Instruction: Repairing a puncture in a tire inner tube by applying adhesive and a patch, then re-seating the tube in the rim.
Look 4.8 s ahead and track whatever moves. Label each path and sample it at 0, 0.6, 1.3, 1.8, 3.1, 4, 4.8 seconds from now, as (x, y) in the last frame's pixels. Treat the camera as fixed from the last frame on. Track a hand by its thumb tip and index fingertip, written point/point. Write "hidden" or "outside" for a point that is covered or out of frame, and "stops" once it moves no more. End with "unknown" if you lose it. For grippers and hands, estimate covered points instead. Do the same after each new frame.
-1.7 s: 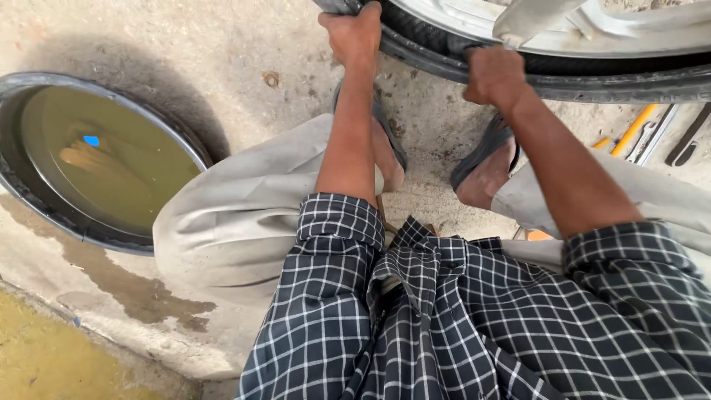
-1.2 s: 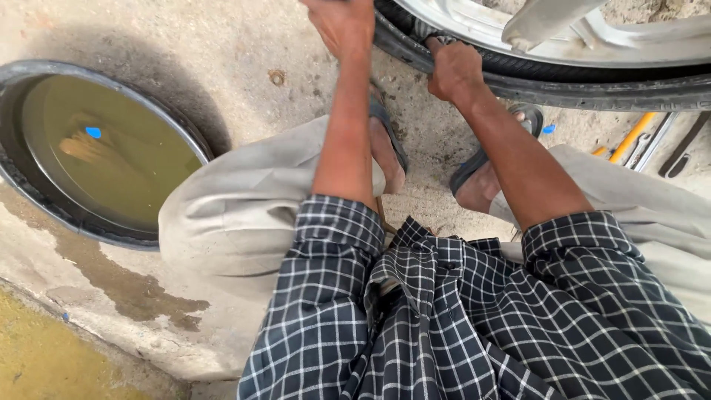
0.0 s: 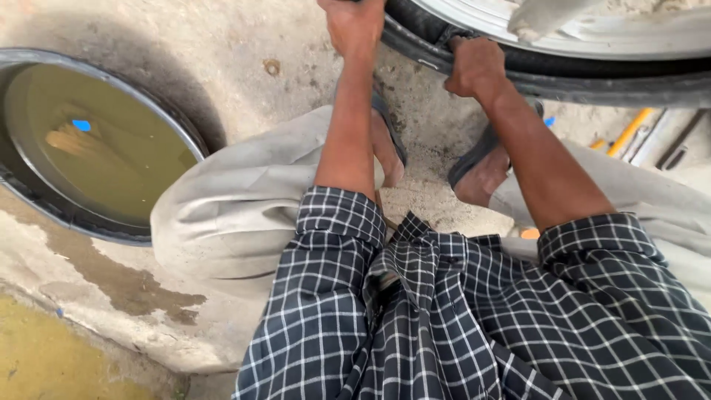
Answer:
motorcycle wheel with black tire: (533, 53) (527, 49) (550, 39) (544, 46) (549, 52) (545, 49) (540, 51)
dark checkered rag: (453, 37) (422, 29) (436, 24) (447, 20) (518, 51) (445, 26) (394, 13)
left hand: outside outside (466, 27)/(427, 45) outside unknown
right hand: (453, 82)/(456, 46) (432, 72)/(426, 29) (556, 96)/(574, 82) (454, 68)/(452, 29) (513, 91)/(528, 73) (445, 67)/(449, 34) (386, 39)/(394, 1)

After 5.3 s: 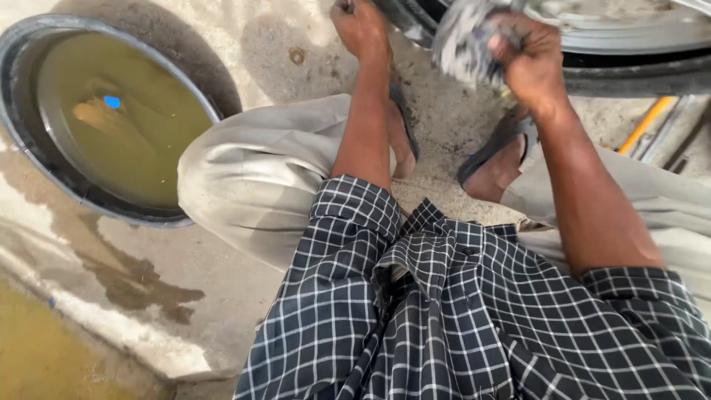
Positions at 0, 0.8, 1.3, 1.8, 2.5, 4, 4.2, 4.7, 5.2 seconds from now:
motorcycle wheel with black tire: (578, 47) (557, 55) (565, 53) (558, 45) (568, 48) (576, 46) (569, 42) (571, 42) (575, 48)
dark checkered rag: (472, 44) (435, 185) stops
left hand: outside outside/(355, 7) outside/(358, 9) outside/(359, 6) outside outside/(363, 1) outside outside outside
right hand: (488, 40)/(483, 26) (547, 108)/(569, 91) (459, 87)/(471, 69) (568, 99)/(585, 87) (506, 92)/(505, 73) (619, 100)/(636, 87) (544, 98)/(561, 85) (551, 99)/(570, 90) (509, 86)/(514, 85)

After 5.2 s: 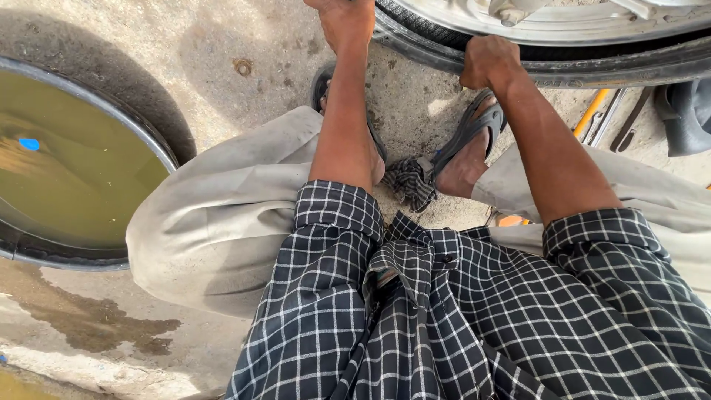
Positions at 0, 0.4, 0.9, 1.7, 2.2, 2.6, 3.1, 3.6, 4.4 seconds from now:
left hand: outside outside outside outside outside outside/(333, 1) outside/(334, 0) outside outside/(344, 2)
right hand: (473, 79)/(478, 78) (495, 82)/(501, 75) (484, 83)/(493, 76) (479, 81)/(493, 74) (479, 86)/(493, 76) (477, 87)/(500, 74) (473, 85)/(492, 63) (477, 83)/(499, 72) (478, 83)/(498, 75)

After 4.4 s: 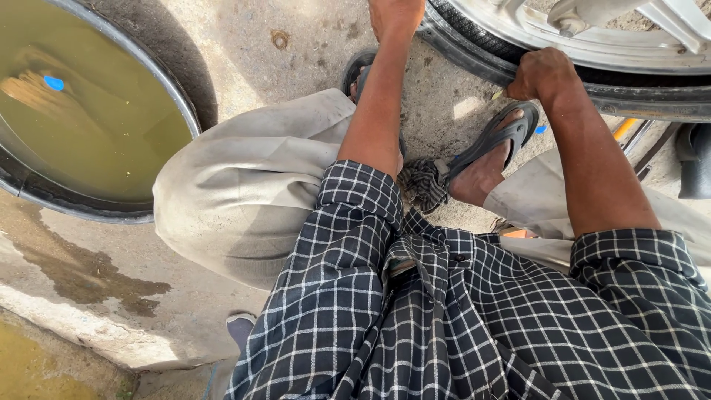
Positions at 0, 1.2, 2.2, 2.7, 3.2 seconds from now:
motorcycle wheel with black tire: (578, 53) (573, 49) (568, 51) (566, 55) (567, 64)
right hand: (511, 95)/(532, 90) (514, 96)/(539, 88) (487, 83)/(500, 81) (500, 93)/(513, 85) (497, 100)/(508, 80)

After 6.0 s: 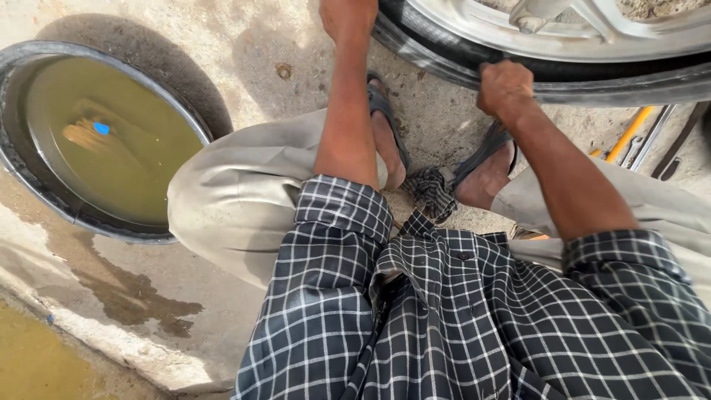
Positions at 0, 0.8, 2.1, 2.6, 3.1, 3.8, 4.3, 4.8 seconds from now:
motorcycle wheel with black tire: (539, 53) (543, 51) (523, 45) (530, 41) (534, 57) (542, 56) (536, 52) (536, 49)
right hand: (485, 93)/(490, 75) (479, 97)/(491, 81) (419, 75)/(433, 52) (509, 94)/(528, 80) (468, 87)/(464, 71) (469, 103)/(487, 91) (522, 107)/(543, 94) (479, 99)/(493, 94)

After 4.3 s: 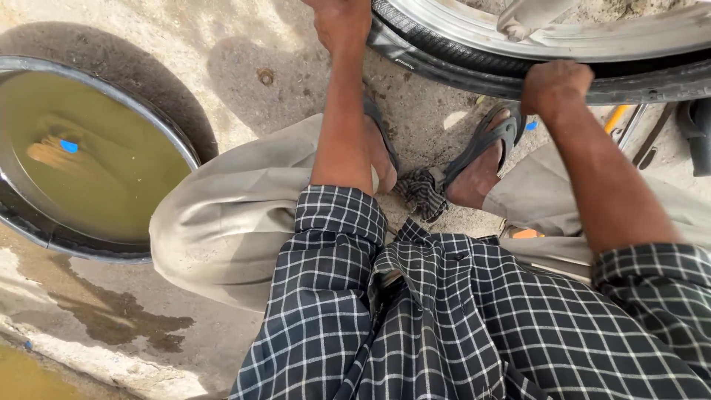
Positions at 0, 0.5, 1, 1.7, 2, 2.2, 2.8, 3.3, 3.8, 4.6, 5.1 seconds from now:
motorcycle wheel with black tire: (539, 51) (539, 48) (540, 48) (538, 51) (537, 54) (543, 54) outside outside outside outside outside
left hand: outside outside outside outside outside outside (510, 82)/(511, 60) (517, 62)/(512, 44) (510, 79)/(500, 57) (578, 123)/(569, 58) (563, 112)/(575, 60)
right hand: (523, 107)/(545, 94) (479, 99)/(493, 94) (497, 100)/(510, 95) (484, 99)/(491, 94) (480, 102)/(488, 86) (491, 103)/(493, 79) (600, 133)/(626, 99) (614, 108)/(626, 102) (611, 75)/(682, 9) outside (581, 148)/(685, 38)

